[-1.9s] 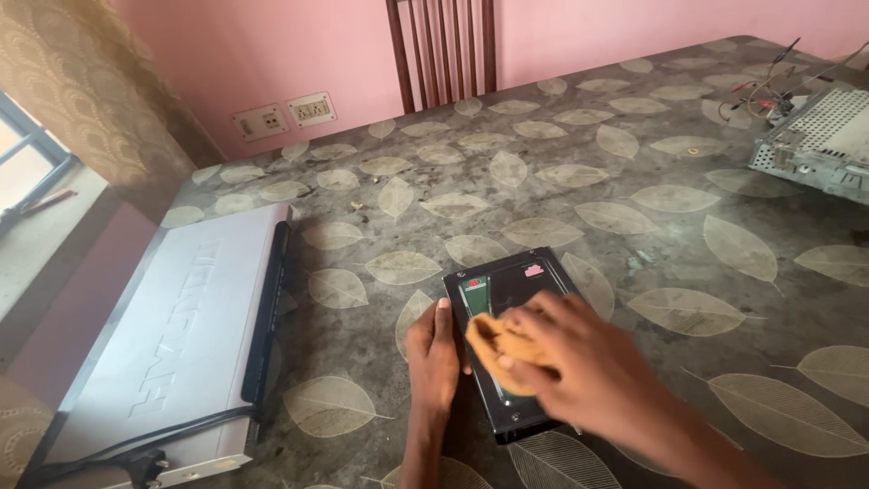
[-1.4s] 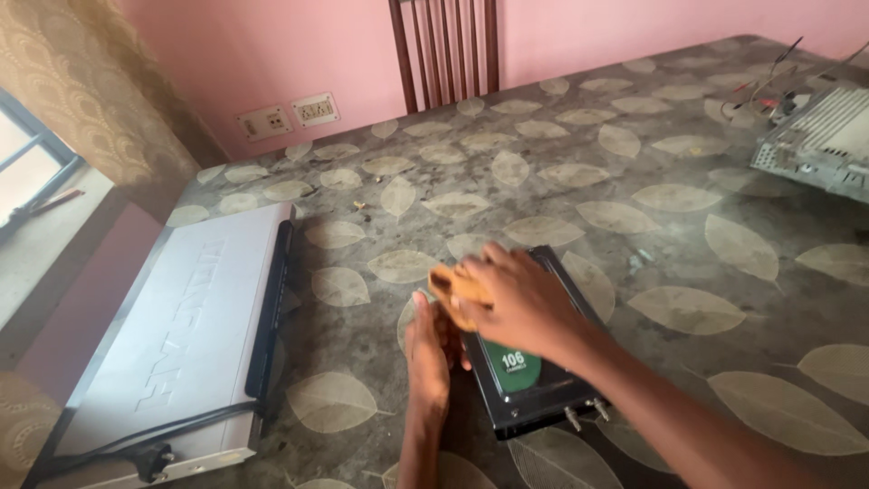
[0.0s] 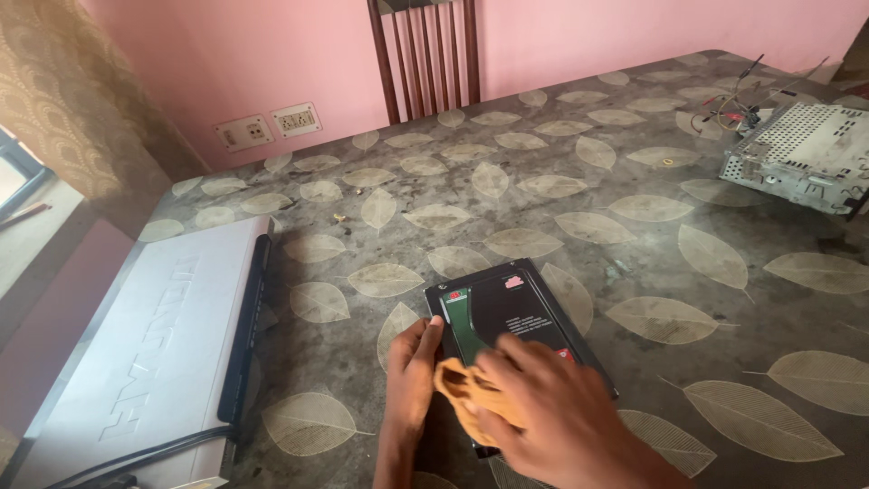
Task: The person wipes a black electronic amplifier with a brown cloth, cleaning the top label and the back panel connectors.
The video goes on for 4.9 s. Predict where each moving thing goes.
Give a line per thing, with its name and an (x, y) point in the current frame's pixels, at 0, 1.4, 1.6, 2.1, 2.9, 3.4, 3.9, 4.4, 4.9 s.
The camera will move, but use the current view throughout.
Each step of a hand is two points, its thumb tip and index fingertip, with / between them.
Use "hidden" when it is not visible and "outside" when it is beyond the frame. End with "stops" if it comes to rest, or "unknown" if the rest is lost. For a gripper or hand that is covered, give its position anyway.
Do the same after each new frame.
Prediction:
orange-brown cloth: (472, 398) (484, 354) (475, 420) (511, 362) (549, 316) (497, 338) (496, 358) (520, 290) (521, 270)
right hand: (484, 411)/(489, 363) (477, 351)/(482, 333) (462, 418)/(477, 390) (497, 360)/(508, 348) (542, 318)/(548, 306) (482, 347)/(490, 336) (489, 363)/(497, 347) (513, 299)/(520, 285) (515, 265)/(531, 260)

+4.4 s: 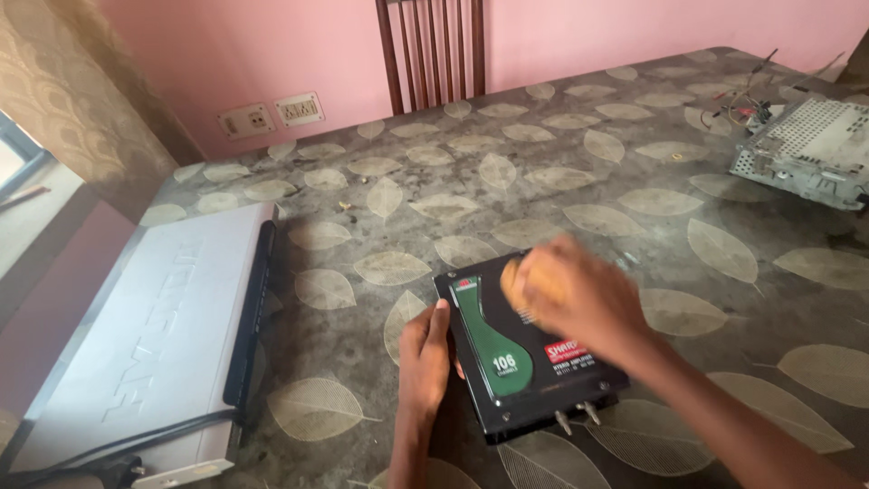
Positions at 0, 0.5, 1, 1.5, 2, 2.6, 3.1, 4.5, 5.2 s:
orange-brown cloth: (530, 284) (531, 264) (461, 306) (471, 267) (482, 280) (467, 341) (468, 290) (461, 333) (454, 315)
left hand: (440, 303)/(463, 334) (441, 300)/(466, 331) (417, 296)/(453, 324) (421, 298)/(449, 329) (433, 302)/(446, 313) (434, 291)/(437, 305) (432, 291)/(443, 306) (413, 287)/(443, 321) (402, 288)/(441, 319)
right hand: (522, 293)/(529, 279) (525, 259)/(540, 255) (452, 321)/(452, 308) (468, 265)/(477, 254) (484, 277)/(482, 266) (466, 337)/(470, 328) (465, 294)/(467, 283) (448, 330)/(463, 320) (453, 314)/(462, 307)

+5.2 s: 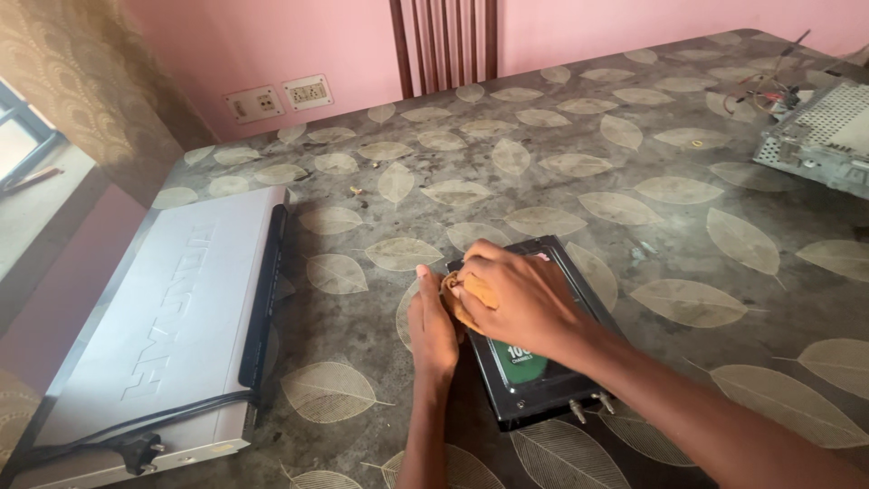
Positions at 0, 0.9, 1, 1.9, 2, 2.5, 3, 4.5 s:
orange-brown cloth: (468, 297) (502, 371) (482, 314) (477, 261) (505, 248) (478, 275) (537, 259) (558, 236)
left hand: (417, 270)/(455, 302) (420, 267)/(455, 298) (422, 266)/(457, 300) (459, 275)/(462, 297) (459, 275)/(462, 298) (454, 264)/(462, 290) stops
right hand: (468, 296)/(477, 289) (496, 363)/(502, 361) (482, 310)/(486, 305) (473, 262)/(471, 250) (499, 251)/(497, 239) (476, 273)/(474, 261) (527, 257)/(534, 249) (549, 228)/(560, 228)

